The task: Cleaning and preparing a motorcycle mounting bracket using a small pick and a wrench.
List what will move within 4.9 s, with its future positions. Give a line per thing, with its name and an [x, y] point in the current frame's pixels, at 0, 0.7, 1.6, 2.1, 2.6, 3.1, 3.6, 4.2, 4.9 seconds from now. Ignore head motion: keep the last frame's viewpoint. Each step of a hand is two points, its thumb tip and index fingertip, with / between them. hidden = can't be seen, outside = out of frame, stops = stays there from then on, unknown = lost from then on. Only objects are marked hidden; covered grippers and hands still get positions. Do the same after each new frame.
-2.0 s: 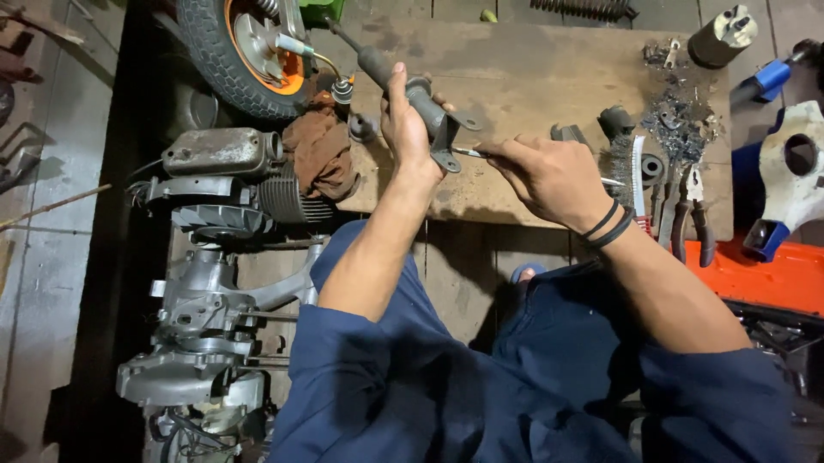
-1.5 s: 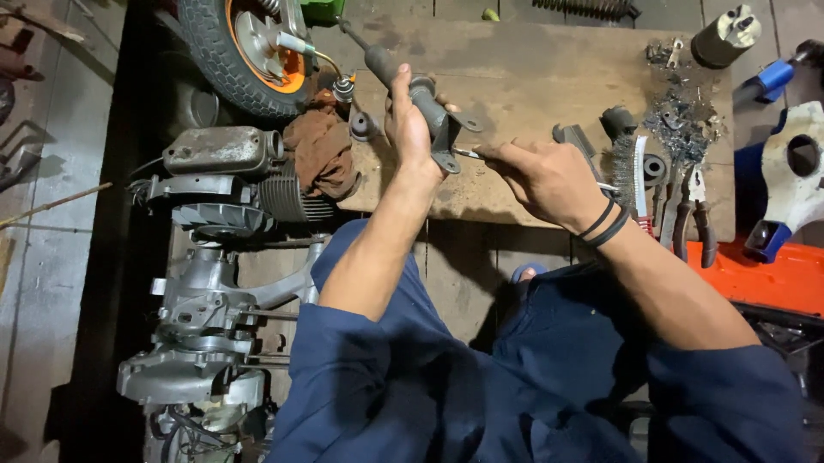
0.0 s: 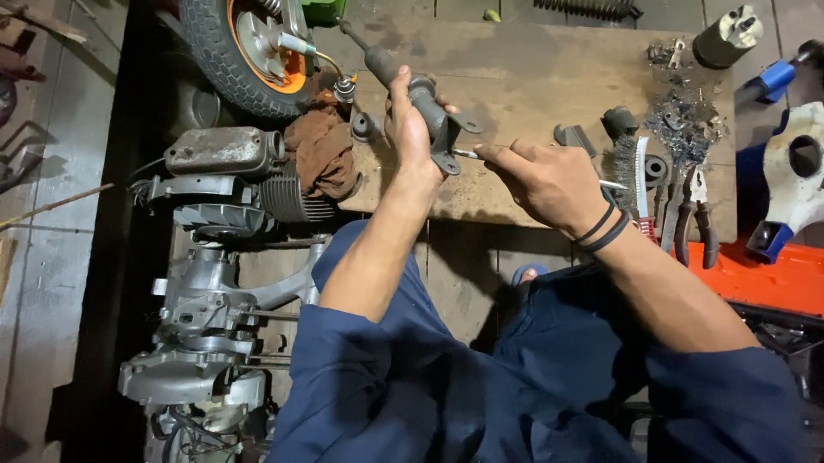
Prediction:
long thin metal scraping pick: [479, 156] [488, 157] [481, 163] [484, 152] [479, 160] [480, 153] [478, 156] [526, 122] [488, 156]
left hand: [403, 73]/[422, 77] [410, 73]/[432, 83] [414, 81]/[401, 80] [383, 75]/[396, 82] [402, 76]/[404, 76] [389, 75]/[398, 81] [399, 76]/[398, 77] [384, 71]/[393, 80] [404, 79]/[367, 84]
right hand: [497, 163]/[481, 142] [507, 164]/[491, 145] [503, 171]/[490, 155] [502, 162]/[489, 143] [498, 167]/[488, 148] [491, 166]/[481, 145] [494, 163]/[486, 148] [533, 135]/[531, 122] [476, 180]/[463, 135]

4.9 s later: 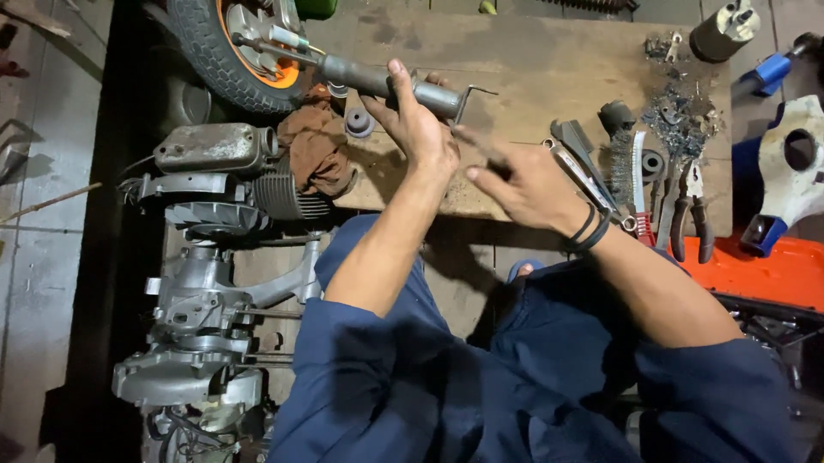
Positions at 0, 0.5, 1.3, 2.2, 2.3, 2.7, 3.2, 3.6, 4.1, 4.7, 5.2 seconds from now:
grey shock absorber with U-shaped mounting bracket: [415, 93] [401, 92] [417, 92] [482, 86] [474, 100] [465, 118] [449, 122] [447, 131] [449, 137] stops
long thin metal scraping pick: [484, 150] [537, 117] [514, 128] [584, 59] [574, 62] [538, 67] [502, 124] [487, 139] [484, 143] [484, 146] [493, 148]
left hand: [397, 72]/[360, 77] [367, 75]/[392, 76] [404, 71]/[412, 75] [480, 126]/[447, 99] [496, 134]/[446, 62] [485, 133]/[471, 86] [475, 133]/[459, 106] [478, 143]/[455, 105] [473, 146]/[454, 106] [469, 147]/[451, 107] [478, 152]/[458, 109]
right hand: [472, 175]/[459, 129] [543, 129]/[535, 102] [520, 137]/[513, 115] [558, 58]/[553, 79] [547, 69]/[544, 88] [535, 75]/[506, 94] [514, 127]/[503, 108] [505, 152]/[493, 143] [501, 157]/[492, 151] [498, 159]/[489, 153] [503, 160]/[499, 153]

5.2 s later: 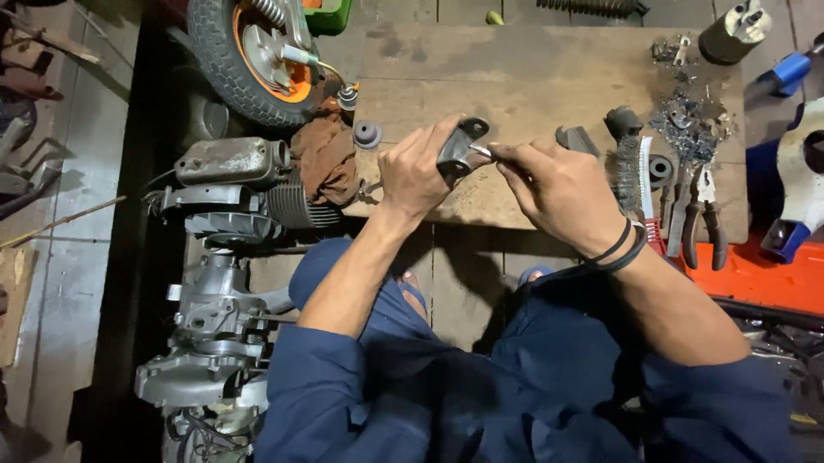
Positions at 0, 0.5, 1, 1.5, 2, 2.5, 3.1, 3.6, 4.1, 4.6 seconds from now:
grey shock absorber with U-shaped mounting bracket: [456, 148] [456, 152] [456, 155] [457, 152] [469, 161] [467, 151] [468, 151] [463, 143] stops
long thin metal scraping pick: [494, 154] [494, 159] [491, 160] [492, 156] [496, 155] [502, 157] [502, 155] [509, 147] [501, 153] [495, 150]
left hand: [480, 158]/[460, 117] [480, 156]/[460, 117] [471, 160]/[461, 113] [470, 155]/[459, 112] [486, 165]/[475, 120] [486, 159]/[465, 123] [474, 152]/[462, 123] [474, 140]/[461, 117] [470, 144]/[461, 118] [478, 149]/[461, 115]
right hand: [504, 166]/[500, 160] [505, 167]/[499, 162] [503, 168]/[498, 167] [502, 163]/[497, 162] [498, 159]/[509, 162] [509, 161]/[508, 157] [508, 161]/[506, 154] [514, 157]/[511, 144] [510, 162]/[514, 158] [505, 163]/[507, 159]

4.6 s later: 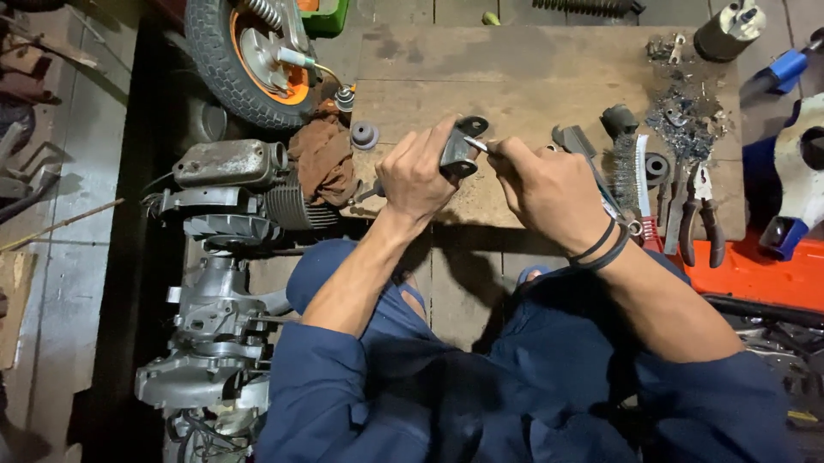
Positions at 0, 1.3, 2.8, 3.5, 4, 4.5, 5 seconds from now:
grey shock absorber with U-shaped mounting bracket: [456, 148] [452, 143] [464, 139] [464, 138] [462, 136] [455, 130] [441, 137]
long thin metal scraping pick: [489, 150] [486, 149] [491, 142] [494, 138] [493, 137] [499, 135] [493, 140]
left hand: [472, 149]/[455, 116] [474, 144]/[446, 115] [470, 137]/[461, 102] [469, 132]/[465, 92] [469, 130]/[461, 91] [470, 128]/[453, 88] [463, 136]/[445, 117]
right hand: [499, 162]/[501, 159] [499, 163]/[490, 153] [498, 153]/[511, 155] [495, 147]/[512, 151] [493, 145]/[508, 148] [498, 146]/[514, 148] [499, 144]/[502, 138]

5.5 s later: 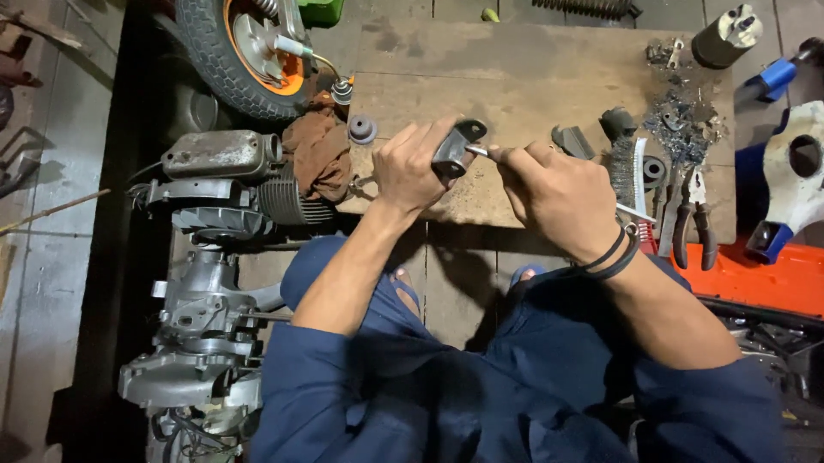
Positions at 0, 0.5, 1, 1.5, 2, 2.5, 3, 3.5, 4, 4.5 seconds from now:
right hand: [509, 163]/[507, 163] [510, 168]/[511, 172] [513, 163]/[520, 169] [519, 178]/[526, 179] [510, 164]/[515, 174] [513, 165]/[518, 176] [511, 171]/[519, 179] [508, 162]/[512, 176] [504, 158]/[503, 168] [506, 165]/[506, 174]

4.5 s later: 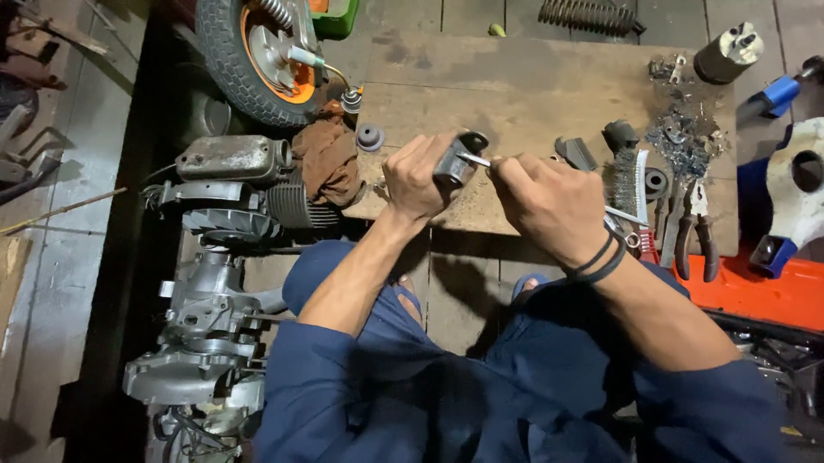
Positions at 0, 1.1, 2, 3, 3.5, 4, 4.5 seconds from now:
grey shock absorber with U-shaped mounting bracket: [456, 161] [455, 162] [439, 154] [456, 162] stops
right hand: [511, 169]/[511, 177] [506, 160]/[506, 170] [506, 168]/[501, 180] [510, 163]/[502, 173] [510, 167]/[499, 172] [508, 164]/[490, 163] [509, 160]/[494, 160]

